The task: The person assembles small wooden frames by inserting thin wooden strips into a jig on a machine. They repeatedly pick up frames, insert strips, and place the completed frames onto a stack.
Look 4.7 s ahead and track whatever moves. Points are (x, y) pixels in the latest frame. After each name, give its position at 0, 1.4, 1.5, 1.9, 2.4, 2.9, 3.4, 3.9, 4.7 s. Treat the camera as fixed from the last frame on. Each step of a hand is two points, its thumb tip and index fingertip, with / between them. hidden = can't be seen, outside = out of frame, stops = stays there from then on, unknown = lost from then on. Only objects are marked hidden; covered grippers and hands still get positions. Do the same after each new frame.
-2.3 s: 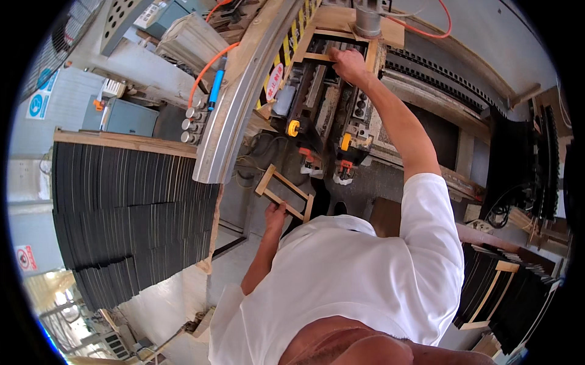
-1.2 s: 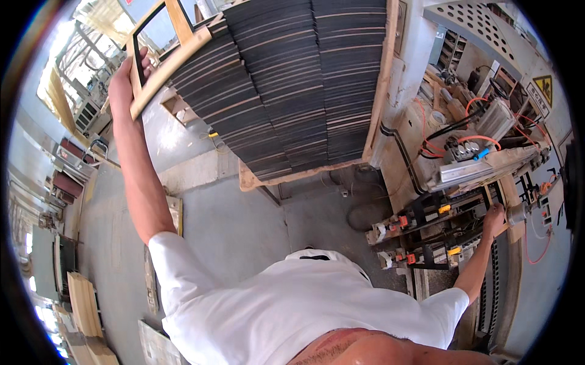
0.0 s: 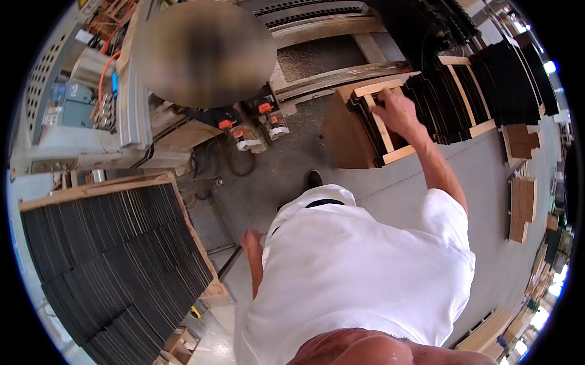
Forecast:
small wooden frame: hidden (216, 23) (220, 23) (223, 47) (224, 68) (224, 130) (216, 158) (227, 162) (215, 171)
small wooden frame: (388, 119) (306, 29) (286, 20) (217, 34) (217, 23) (212, 23) (213, 20) stops
left hand: (248, 227)/(249, 226) (208, 31)/(213, 36) (210, 35)/(214, 40) (224, 60)/(222, 55) (221, 81)/(221, 77) (222, 149)/(220, 142) (214, 172)/(214, 167) (226, 172)/(226, 170) (222, 179)/(221, 178)
right hand: (381, 113)/(390, 104) (317, 59)/(315, 48) (298, 48)/(294, 39) (235, 46)/(229, 41) (228, 36)/(224, 31) (222, 32)/(218, 29) (223, 29)/(219, 27) stops

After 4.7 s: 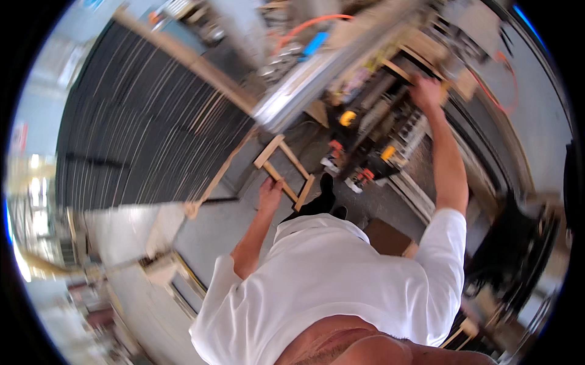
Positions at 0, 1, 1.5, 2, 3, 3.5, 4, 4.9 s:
small wooden frame: (284, 172) (56, 162) hidden hidden hidden hidden hidden hidden
small wooden frame: (416, 71) (388, 91) (388, 91) (388, 91) hidden hidden hidden hidden
tall stack of black-edged frames: (137, 181) (137, 181) (137, 181) (137, 181) (147, 161) (150, 159) (148, 160) (125, 153)
left hand: (281, 183)/(282, 181) (49, 181)/(54, 175) (54, 166)/(62, 154) (159, 198)/(161, 198) (188, 180)/(186, 173) (187, 181)/(187, 175) (186, 184)/(186, 177) (169, 167)/(169, 162)
right hand: (412, 88)/(413, 78) (325, 146)/(325, 141) (265, 197)/(267, 188) (232, 193)/(237, 190) (221, 179)/(227, 176) (224, 188)/(231, 184) (223, 188)/(229, 185) (196, 165)/(201, 164)

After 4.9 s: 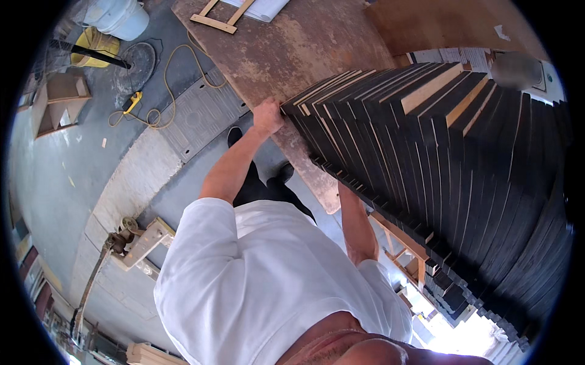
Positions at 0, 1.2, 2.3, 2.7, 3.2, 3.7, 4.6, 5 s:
tall stack of black-edged frames: (430, 160) (409, 91) (404, 88) stops
tall stack of black-edged frames: hidden hidden (470, 173) (464, 161) (465, 163) (463, 134) (435, 97) (445, 97)
left hand: (280, 116)/(281, 107) (239, 73)/(231, 65) (354, 135)/(352, 122) (358, 131)/(356, 122) (350, 123)/(348, 114) (329, 96)/(324, 85) (340, 134)/(333, 117) (349, 127)/(337, 124)
right hand: (367, 150)/(357, 143) (325, 98)/(316, 95) (394, 161)/(391, 153) (401, 163)/(397, 155) (398, 160)/(393, 151) (386, 132)/(379, 123) (392, 106)/(383, 96) (387, 93)/(376, 83)

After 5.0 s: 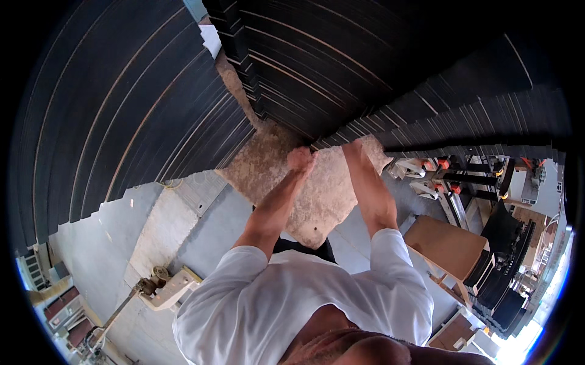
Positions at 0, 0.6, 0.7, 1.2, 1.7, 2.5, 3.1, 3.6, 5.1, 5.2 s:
tall stack of black-edged frames: (352, 64) (277, 57) (272, 53) (244, 47) (240, 36) (346, 58) stops
left hand: (317, 153)/(306, 153) (290, 137)/(280, 142) (289, 133)/(279, 137) (269, 130)/(265, 136) (267, 126)/(260, 133) (269, 147)/(263, 141) (314, 183)/(309, 178) (327, 182)/(315, 178) (361, 191)/(347, 183) (366, 192)/(350, 183)
right hand: (344, 101)/(330, 95) (323, 88)/(308, 85) (322, 84)/(309, 80) (301, 78)/(292, 88) (300, 76)/(287, 84) (304, 112)/(298, 115) (361, 212)/(360, 216) (393, 194)/(394, 200) (423, 218)/(418, 218) (428, 221)/(420, 219)

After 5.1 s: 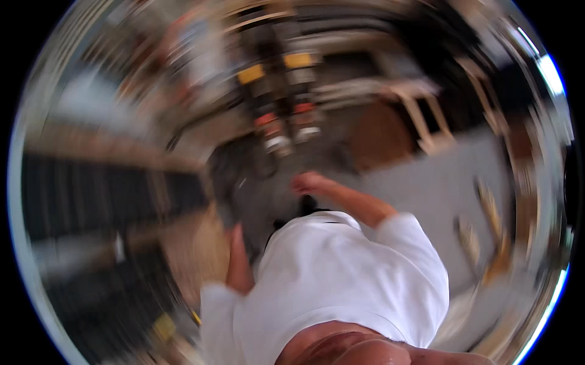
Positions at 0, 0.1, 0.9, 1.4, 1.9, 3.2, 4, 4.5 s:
tall stack of black-edged frames: (105, 196) (105, 196) (130, 177) (113, 152) (110, 161) (97, 170) (93, 166) (68, 208)
left hand: (240, 218)/(231, 222) (240, 217)/(229, 222) (227, 192)/(217, 197) (221, 184)/(215, 188) (213, 193)/(214, 195) (193, 200)/(191, 205) (185, 202)/(185, 205) (71, 244)/(69, 245)
right hand: (294, 179)/(293, 184) (298, 177)/(295, 181) (217, 159)/(216, 159) (206, 147)/(201, 152) (195, 151)/(192, 157) (167, 166)/(166, 171) (169, 167)/(170, 170) (168, 164)/(171, 165)

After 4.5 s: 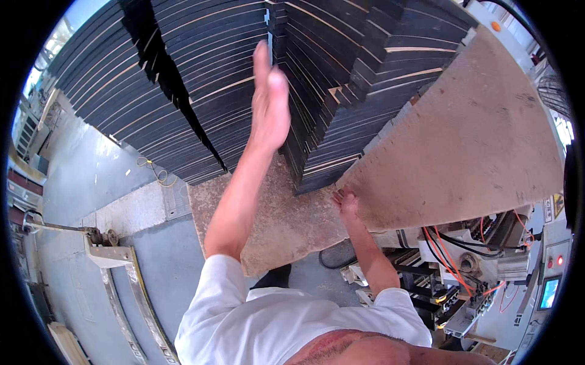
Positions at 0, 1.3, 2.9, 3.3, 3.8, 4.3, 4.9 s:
tall stack of black-edged frames: (356, 87) (352, 122) (344, 93) (341, 76) (337, 61) stops
left hand: (285, 75)/(270, 53) (289, 31)/(277, 32) (294, 184)/(286, 184) (292, 179)/(285, 177) (275, 165)/(270, 153) (200, 9)/(165, 7) (186, 15)/(171, 13)
right hand: (347, 188)/(342, 187) (334, 231)/(330, 233) (327, 167)/(320, 164) (325, 163)/(319, 161) (320, 170)/(317, 173) (288, 198)/(285, 195) (239, 60)/(258, 37)

